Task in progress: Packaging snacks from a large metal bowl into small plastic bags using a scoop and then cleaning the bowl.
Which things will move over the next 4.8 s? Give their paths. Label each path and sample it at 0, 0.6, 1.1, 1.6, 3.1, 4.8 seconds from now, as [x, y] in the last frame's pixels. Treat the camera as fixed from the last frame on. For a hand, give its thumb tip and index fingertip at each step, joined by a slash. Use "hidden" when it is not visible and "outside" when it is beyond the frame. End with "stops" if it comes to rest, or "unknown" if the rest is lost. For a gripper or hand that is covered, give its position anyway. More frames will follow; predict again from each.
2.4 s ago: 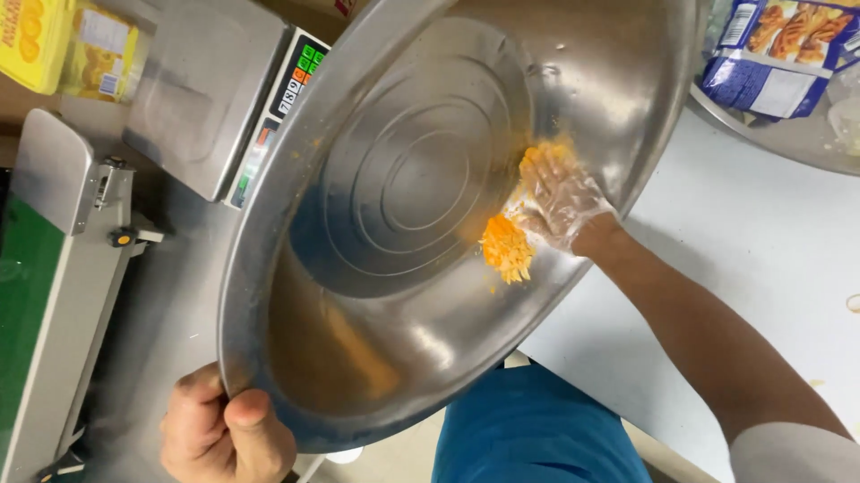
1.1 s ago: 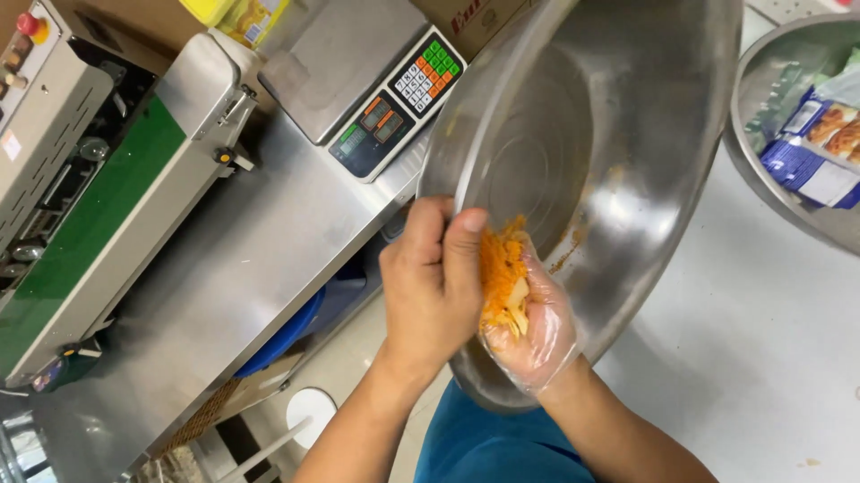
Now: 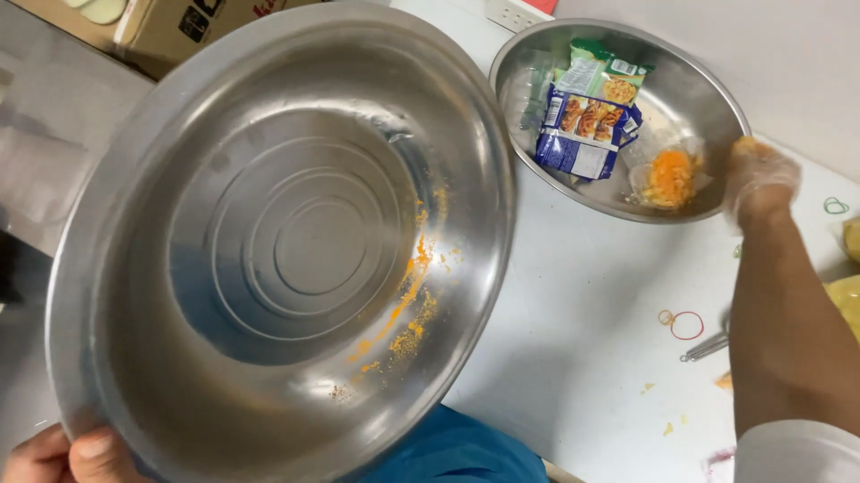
large metal bowl: [289, 244] [316, 255] [350, 253] [327, 303] [339, 318] [366, 290]
left hand: [94, 422]/[89, 429] [133, 438]/[123, 443] [219, 441]/[186, 459] [215, 431]/[182, 454] [220, 469]/outside [223, 477]/outside
right hand: [730, 170]/[738, 162] [559, 202]/[564, 188] [402, 313]/[406, 282] [378, 364]/[358, 366] [384, 383]/[384, 361] [427, 262]/[439, 216]

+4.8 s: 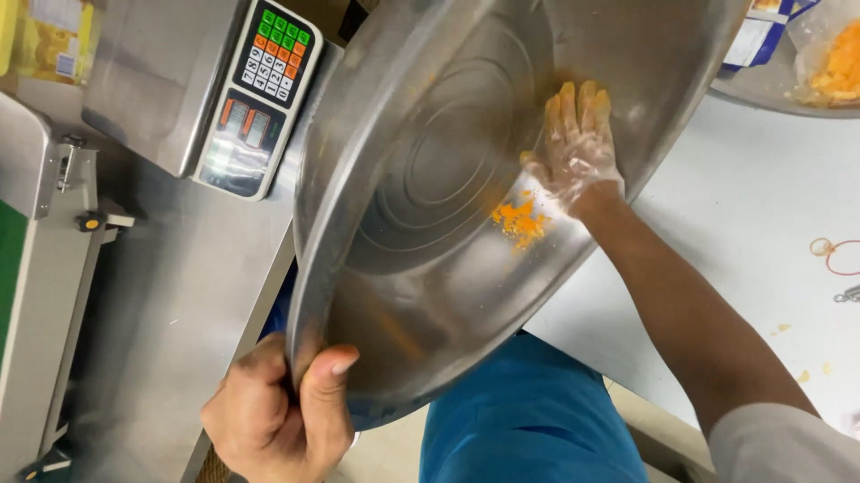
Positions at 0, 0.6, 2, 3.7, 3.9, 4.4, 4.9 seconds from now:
large metal bowl: [477, 168] [493, 162] [508, 174] [413, 167] [398, 183] [383, 204] [382, 210]
left hand: [342, 349]/[309, 369] [351, 344]/[315, 365] [412, 271]/[378, 273] [270, 330]/[237, 353] [273, 346]/[247, 380] [287, 352]/[259, 384] [288, 348]/[259, 375]
right hand: [518, 170]/[533, 117] [493, 259]/[494, 228] [444, 360]/[444, 375] [481, 261]/[467, 251] [416, 342]/[398, 323] [456, 303]/[460, 274] [497, 259]/[486, 211]

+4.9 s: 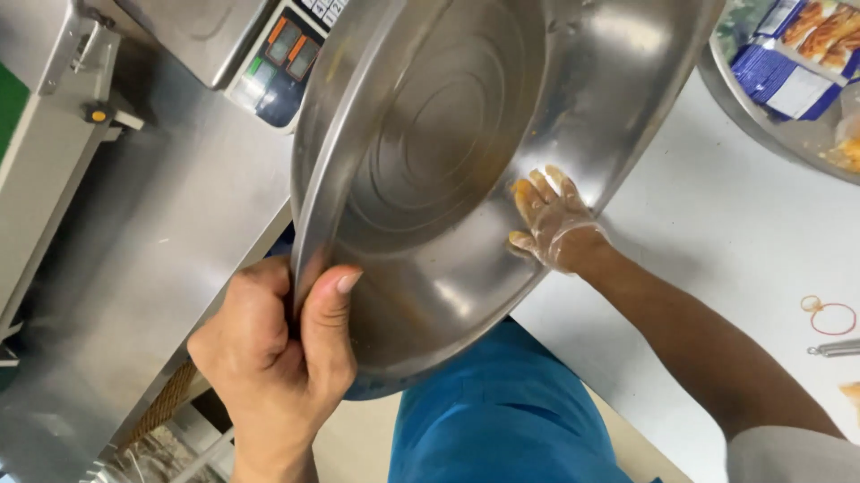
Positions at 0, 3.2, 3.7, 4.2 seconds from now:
large metal bowl: [470, 154] [538, 133] [524, 131] [535, 140]
left hand: [344, 272]/[304, 295] [372, 272]/[335, 284] [360, 273]/[329, 280] [363, 276]/[336, 284]
right hand: [513, 246]/[511, 197] [572, 121]/[586, 71] [514, 249]/[520, 212] [480, 288]/[482, 244]

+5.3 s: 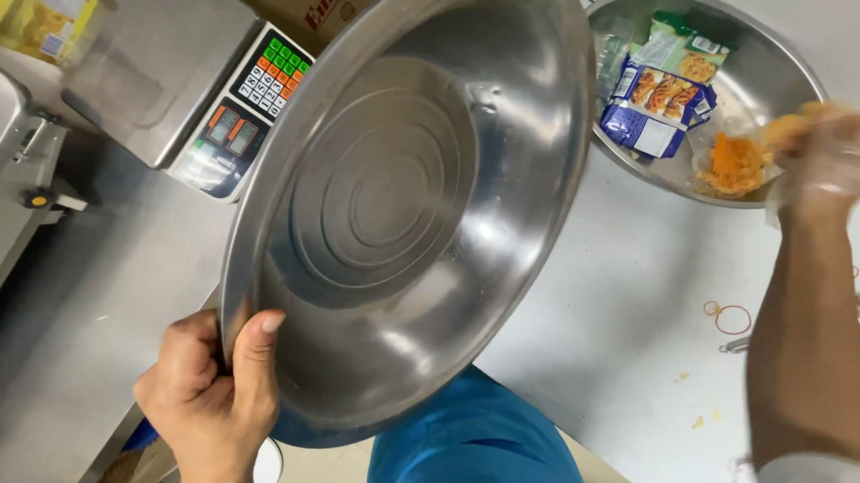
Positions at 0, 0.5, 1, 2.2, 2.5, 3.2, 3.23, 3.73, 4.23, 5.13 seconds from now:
large metal bowl: [400, 208] [431, 194] [421, 183] [438, 193] [431, 188] [424, 194] [426, 196] [420, 207] [413, 196] [434, 221]
left hand: [266, 316]/[231, 342] [292, 309]/[251, 331] [309, 289]/[280, 306] [303, 303]/[264, 325] [306, 298]/[272, 323] [295, 301]/[254, 321] [300, 301]/[261, 321] [307, 307]/[274, 321] [267, 290]/[242, 314] [254, 274]/[259, 291]
right hand: [795, 126]/[801, 123] [504, 244]/[501, 226] [375, 381]/[354, 346] [502, 283]/[507, 231] [448, 338]/[439, 290] [442, 363]/[436, 318] [428, 375]/[423, 326] [434, 299]/[430, 285] [359, 361]/[347, 352] [739, 208]/[723, 202]

